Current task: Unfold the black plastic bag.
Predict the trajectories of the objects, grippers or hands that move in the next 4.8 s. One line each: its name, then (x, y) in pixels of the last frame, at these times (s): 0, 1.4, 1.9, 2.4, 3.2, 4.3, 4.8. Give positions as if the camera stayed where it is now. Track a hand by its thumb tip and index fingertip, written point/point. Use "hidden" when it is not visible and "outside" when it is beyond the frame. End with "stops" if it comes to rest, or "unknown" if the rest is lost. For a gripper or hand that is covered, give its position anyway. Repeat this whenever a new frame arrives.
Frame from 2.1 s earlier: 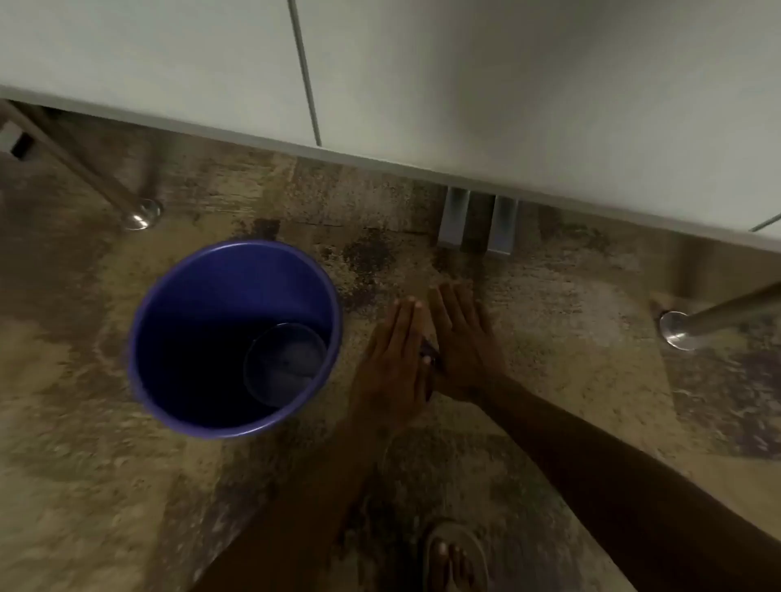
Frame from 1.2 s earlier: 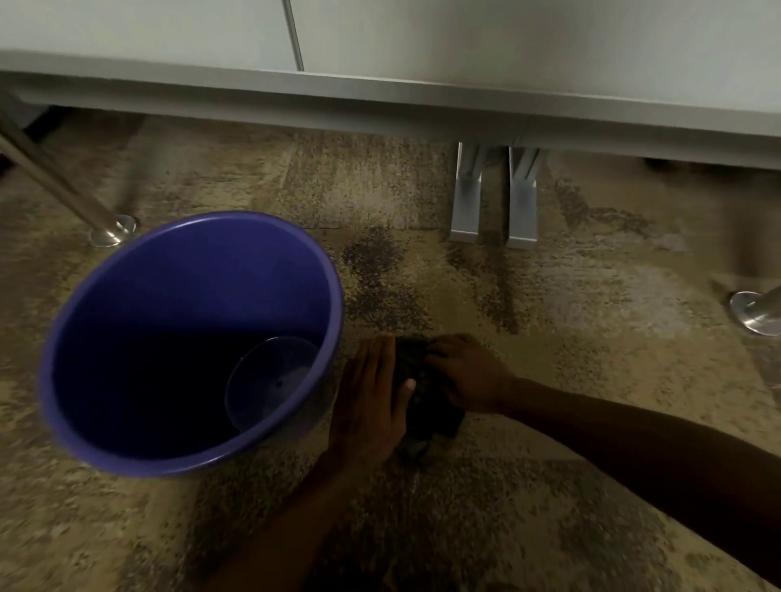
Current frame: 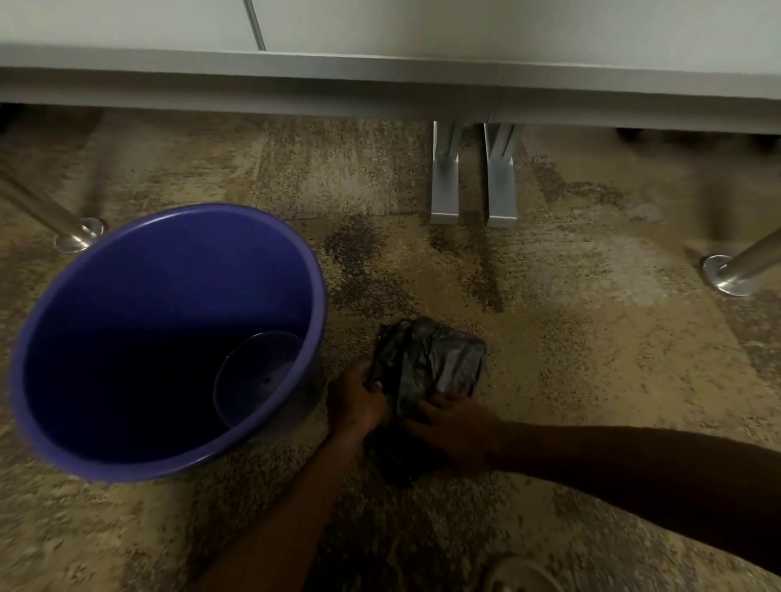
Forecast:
black plastic bag: (425, 378) (490, 341) (544, 283) (445, 302) (480, 305) (450, 347) (343, 362)
left hand: (375, 382)/(373, 361) (458, 280)/(472, 266) (432, 107)/(472, 91) (442, 77)/(527, 49) outside (397, 240)/(438, 241) (301, 53)/(346, 123)
right hand: (431, 473)/(404, 418) (548, 283)/(538, 222) (733, 33)/(726, 32) (506, 217)/(527, 219) (587, 109)/(559, 73) (702, 20)/(615, 100) (361, 200)/(391, 164)

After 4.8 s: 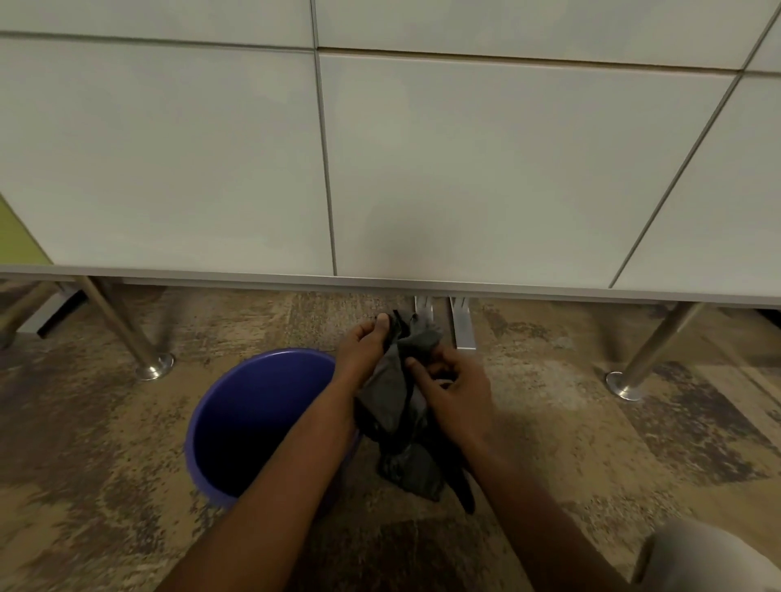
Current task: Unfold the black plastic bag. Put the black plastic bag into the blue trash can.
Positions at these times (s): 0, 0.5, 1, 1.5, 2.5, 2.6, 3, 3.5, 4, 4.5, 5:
black plastic bag: (405, 409) (393, 406) (380, 375) (363, 370) (403, 412) (400, 409) (388, 379) (300, 295) (245, 417) (286, 449) (285, 444)
left hand: (383, 312)/(393, 327) (329, 341)/(320, 329) (302, 357)/(293, 317) (257, 361)/(267, 357) (333, 324)/(351, 319) (325, 312)/(340, 322) (277, 344)/(263, 337) (196, 244)/(211, 238) (160, 347)/(176, 355) (189, 397)/(197, 413) (210, 402)/(212, 353)
right hand: (409, 360)/(415, 348) (448, 349)/(439, 337) (370, 317)/(383, 304) (416, 301)/(402, 314) (413, 351)/(435, 328) (438, 344)/(440, 327) (435, 278)/(421, 263) (328, 106)/(316, 148) (326, 312)/(314, 322) (330, 342)/(325, 352) (308, 344)/(306, 347)

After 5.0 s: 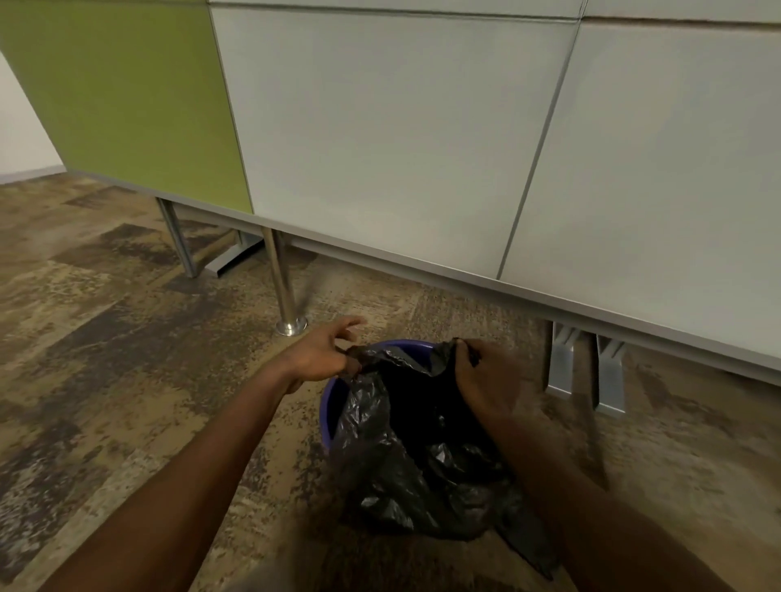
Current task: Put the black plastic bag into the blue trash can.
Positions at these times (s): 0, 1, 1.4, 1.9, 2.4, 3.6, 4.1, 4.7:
black plastic bag: (417, 439) (401, 385) (410, 411) (406, 390) (408, 394) (417, 407) (421, 418) (421, 424)
left hand: (361, 369)/(372, 322) (377, 379)/(376, 310) (371, 416)/(397, 364) (374, 389)/(373, 330) (362, 394)/(356, 346) (379, 480)/(370, 448) (372, 503)/(367, 488) (369, 520)/(370, 487)
right hand: (463, 342)/(456, 345) (440, 338)/(434, 336) (453, 349)/(447, 355) (456, 344)/(446, 342) (463, 349)/(459, 378) (504, 463)/(503, 453) (505, 483)/(498, 477) (504, 469)/(497, 465)

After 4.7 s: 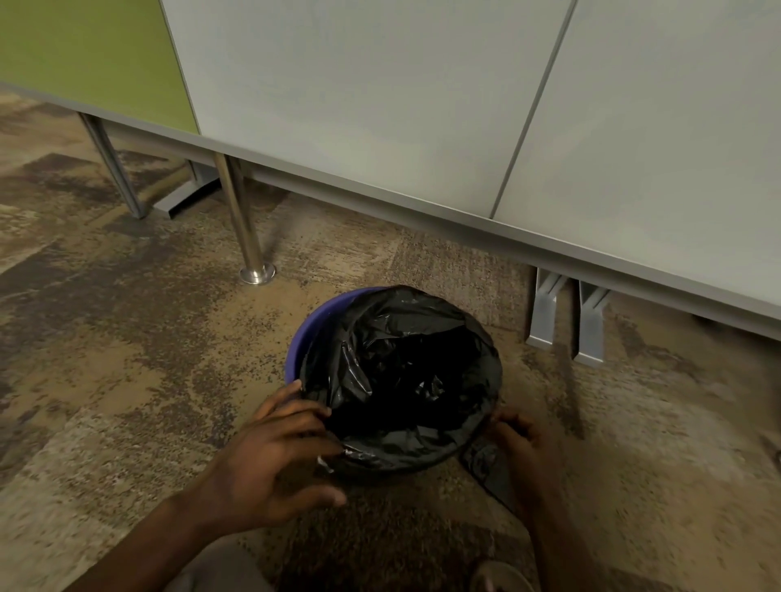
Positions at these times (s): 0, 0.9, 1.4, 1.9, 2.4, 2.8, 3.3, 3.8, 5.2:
black plastic bag: (403, 381) (385, 379) (384, 381) (383, 385) (390, 379) stops
left hand: (342, 488)/(344, 451) (277, 363)/(288, 360) (274, 378)/(292, 373) (272, 366)/(285, 353) (335, 331)/(327, 309) (330, 308)/(330, 304) (357, 293)/(348, 303) (364, 370)/(374, 343) (397, 417)/(366, 432)
right hand: (490, 425)/(483, 422) (448, 341)/(462, 312) (442, 351)/(466, 311) (438, 344)/(469, 311) (438, 311)/(438, 300) (423, 303)/(432, 293) (409, 292)/(426, 298) (415, 315)/(418, 275) (415, 357)/(401, 337)

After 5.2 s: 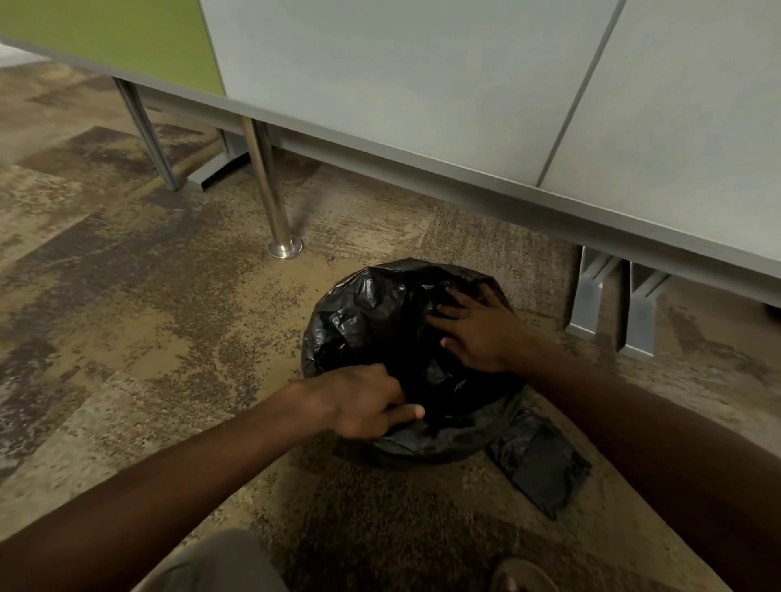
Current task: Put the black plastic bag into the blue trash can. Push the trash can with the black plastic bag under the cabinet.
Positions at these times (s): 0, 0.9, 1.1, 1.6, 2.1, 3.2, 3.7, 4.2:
blue trash can: (414, 369) (414, 369) (414, 369) (414, 369) (381, 369) (196, 238) (229, 241) (228, 246)
black plastic bag: (414, 359) (418, 358) (418, 360) (418, 360) (390, 349) (197, 195) (231, 210) (230, 211)
left hand: (420, 401)/(386, 414) (372, 277)/(364, 267) (370, 273)/(369, 281) (287, 306)/(306, 326) (275, 332)/(291, 341) (92, 206)/(99, 216) (145, 228)/(157, 233) (141, 227)/(155, 228)
right hand: (442, 338)/(429, 316) (466, 296)/(471, 283) (465, 291)/(473, 284) (537, 347)/(522, 354) (491, 343)/(479, 343) (290, 184)/(282, 175) (305, 205)/(292, 199) (306, 208)/(296, 200)

